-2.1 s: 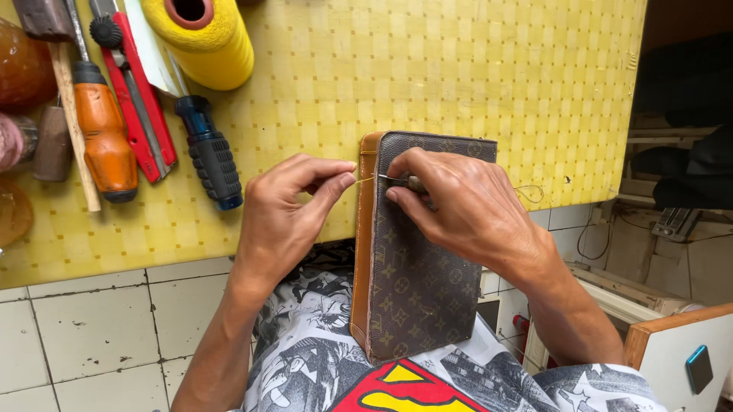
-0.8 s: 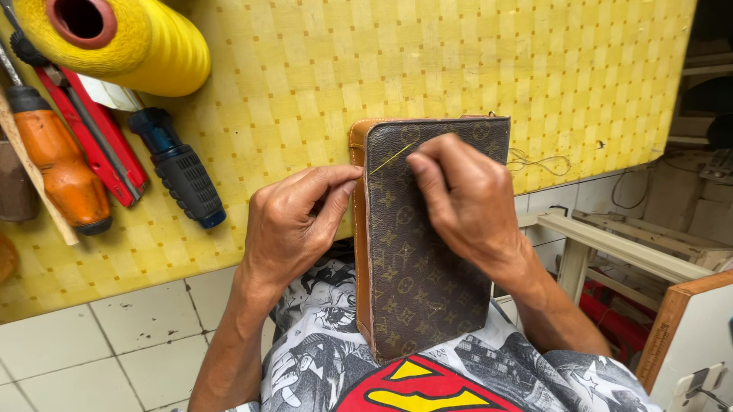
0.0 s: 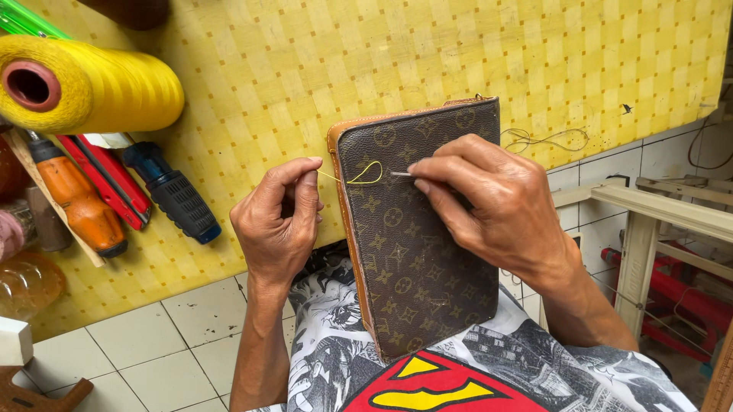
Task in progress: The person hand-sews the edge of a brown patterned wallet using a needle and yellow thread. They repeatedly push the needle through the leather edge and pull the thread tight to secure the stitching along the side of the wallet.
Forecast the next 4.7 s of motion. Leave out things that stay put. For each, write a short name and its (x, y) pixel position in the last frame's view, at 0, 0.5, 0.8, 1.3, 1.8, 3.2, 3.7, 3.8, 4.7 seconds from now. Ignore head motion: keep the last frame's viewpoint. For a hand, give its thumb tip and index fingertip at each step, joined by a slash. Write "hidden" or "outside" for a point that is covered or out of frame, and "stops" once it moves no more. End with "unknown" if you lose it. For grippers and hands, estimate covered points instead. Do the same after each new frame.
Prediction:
sewing awl needle: (404, 174) (376, 184) (375, 186) (395, 176) (373, 170) (374, 178) (365, 169) stops
yellow thread: (360, 176) (356, 179) (356, 178) (353, 177) (349, 170) (335, 174) stops
left hand: (312, 172)/(315, 166) (313, 172)/(316, 165) (311, 171)/(316, 164) (306, 169)/(312, 165) (302, 168)/(307, 164) (277, 169)/(282, 164) (279, 170)/(285, 164) stops
right hand: (414, 179)/(414, 174) (387, 181)/(392, 182) (383, 184)/(390, 184) (404, 179)/(412, 173) (377, 170)/(385, 168) (388, 180)/(392, 174) (376, 167)/(382, 162) (374, 167)/(383, 162) (380, 173)/(386, 166)

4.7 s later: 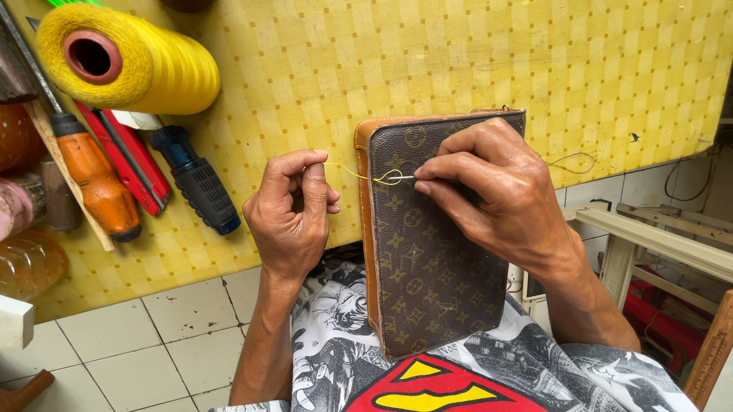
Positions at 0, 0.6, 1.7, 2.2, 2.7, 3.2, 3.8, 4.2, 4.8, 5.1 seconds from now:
brown patterned wallet: (435, 232) (435, 232) (443, 238) (435, 239) (434, 232) (429, 197) (440, 223) (431, 228) (441, 256) (492, 271)
sewing awl needle: (405, 177) (409, 182) hidden (418, 190) (417, 179) (404, 179) (437, 173) (661, 215) (537, 215) (557, 213)
yellow thread: (369, 177) (370, 179) (370, 185) (358, 183) (372, 182) (363, 160) (353, 173) (380, 187) stops
left hand: (317, 166)/(322, 162) (318, 167)/(324, 160) (304, 197)/(318, 204) (296, 180)/(307, 199) (364, 185)/(364, 173) (354, 156)/(357, 163) (331, 175)/(301, 153) (326, 217)/(316, 194) (440, 238)/(421, 160) (529, 265)/(519, 150)
right hand: (417, 179)/(423, 173) (420, 182)/(427, 176) (628, 177)/(657, 133) (407, 179)/(410, 175) (416, 178)/(415, 168) (396, 165)/(401, 162) (429, 181)/(433, 163) (638, 204)/(644, 205) (504, 212)/(538, 153) (523, 222)/(530, 187)

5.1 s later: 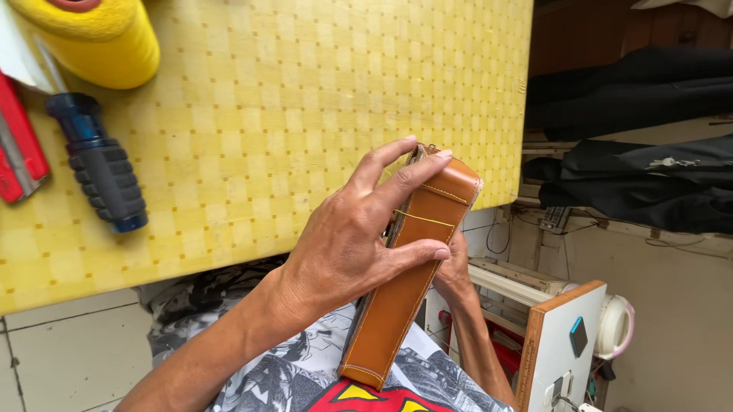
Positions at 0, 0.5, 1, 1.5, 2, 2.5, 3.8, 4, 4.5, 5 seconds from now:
brown patterned wallet: (409, 265) (422, 269) (371, 247) (373, 233) (372, 229) (371, 237) (378, 268) (376, 267) (367, 256) (356, 259)
sewing awl needle: (442, 232) (463, 229) (380, 205) (360, 194) (358, 194) (411, 210) (457, 224) (454, 224) (428, 221) (316, 194)
yellow thread: (424, 219) (424, 219) (424, 219) (424, 219) (424, 219) (424, 219) (424, 219) (424, 219) (424, 219) (279, 201)
left hand: (444, 248)/(441, 154) (453, 258)/(451, 172) (341, 215)/(330, 136) (336, 212)/(328, 134) (326, 209)/(328, 137) (385, 219)/(384, 153) (430, 239)/(438, 216) (428, 241)/(437, 217) (401, 235)/(407, 209) (257, 238)/(252, 244)
right hand: (416, 242)/(419, 216) (453, 236)/(456, 210) (384, 218)/(375, 193) (374, 204)/(358, 189) (377, 204)/(358, 189) (420, 219)/(410, 202) (458, 237)/(457, 231) (455, 234)/(455, 230) (426, 233)/(427, 227) (312, 204)/(317, 195)

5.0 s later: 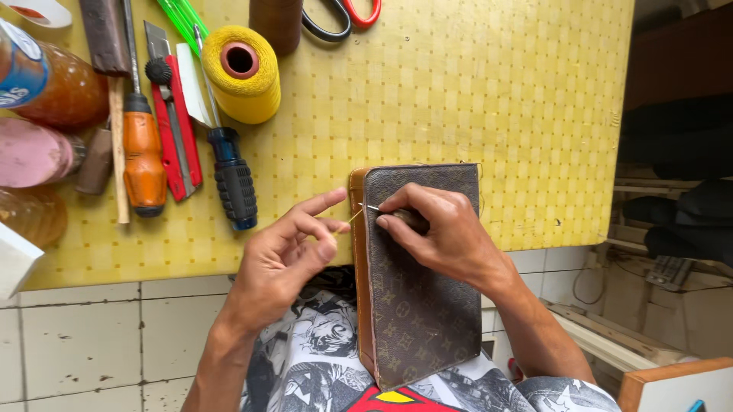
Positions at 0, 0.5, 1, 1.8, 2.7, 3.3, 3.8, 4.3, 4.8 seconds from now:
brown patterned wallet: (417, 272) (424, 280) (417, 276) (420, 263) (418, 263) (444, 284) (449, 285) (438, 283) (423, 274)
sewing awl needle: (387, 212) (385, 213) (383, 210) (408, 210) (406, 211) (531, 267) (529, 266) (517, 261) (479, 246)
yellow thread: (355, 215) (365, 211) (360, 208) (366, 210) (456, 253) stops
left hand: (335, 243)/(331, 247) (357, 216)/(363, 210) (353, 218)/(359, 207) (347, 203)/(355, 196) (382, 223)/(384, 167) (484, 272)/(493, 238) (491, 274)/(502, 247) (477, 266)/(485, 247) (441, 255)/(445, 229)
right hand: (382, 221)/(388, 213) (391, 221)/(392, 212) (381, 217)/(386, 203) (415, 221)/(405, 203) (420, 222)/(408, 210) (515, 274)/(528, 267) (520, 273)/(529, 270) (510, 269)/(515, 263) (466, 249)/(470, 246)

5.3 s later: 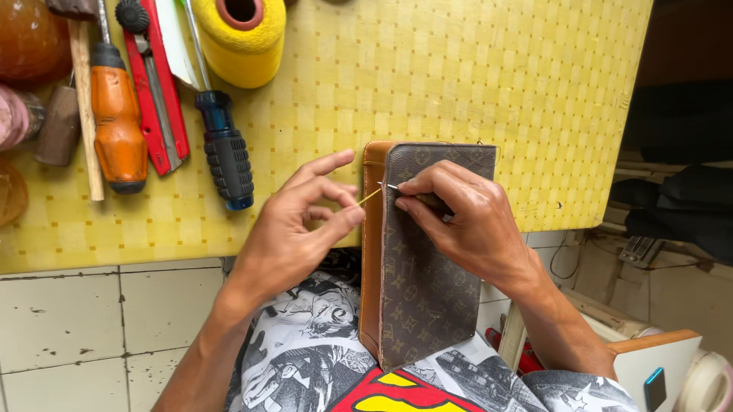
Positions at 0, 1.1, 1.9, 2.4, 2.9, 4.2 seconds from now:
sewing awl needle: (408, 192) (398, 186) (418, 167) (426, 155) (452, 185) (411, 195)
yellow thread: (369, 197) (371, 186) (399, 171) (405, 159) (403, 170) (396, 179)
left hand: (360, 214)/(358, 216) (364, 197)/(370, 183) (368, 183)/(375, 179) (368, 171)/(376, 168) (357, 165)/(367, 162) (360, 167)/(366, 165)
right hand: (400, 200)/(408, 196) (392, 194)/(407, 182) (423, 174)/(423, 184) (432, 161)/(423, 173) (456, 187)/(454, 184) (418, 203)/(420, 199)

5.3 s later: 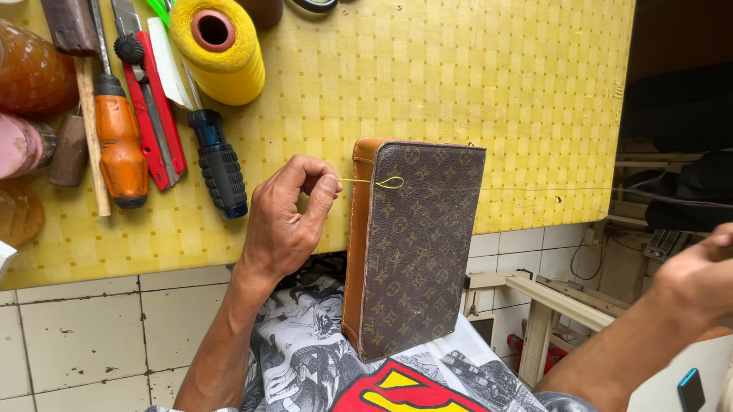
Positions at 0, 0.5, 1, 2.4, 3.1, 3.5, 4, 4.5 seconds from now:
sewing awl needle: hidden (412, 192) (408, 198) (472, 190) (424, 185) (391, 182) (416, 168) (504, 191)
yellow thread: (373, 182) (370, 183) (362, 186) (343, 180) (293, 169) stops
left hand: (332, 177)/(331, 186) (332, 172)/(340, 185) (292, 163)/(304, 182) (336, 191)/(323, 171) (378, 205)/(363, 153) (375, 201)/(369, 156) stops
right hand: (730, 235)/(728, 234) (389, 196)/(408, 185) (396, 212)/(407, 205) (473, 189)/(471, 165) (541, 217)/(539, 196) (414, 206)/(396, 180) (451, 197)/(426, 168) (512, 213)/(509, 193)

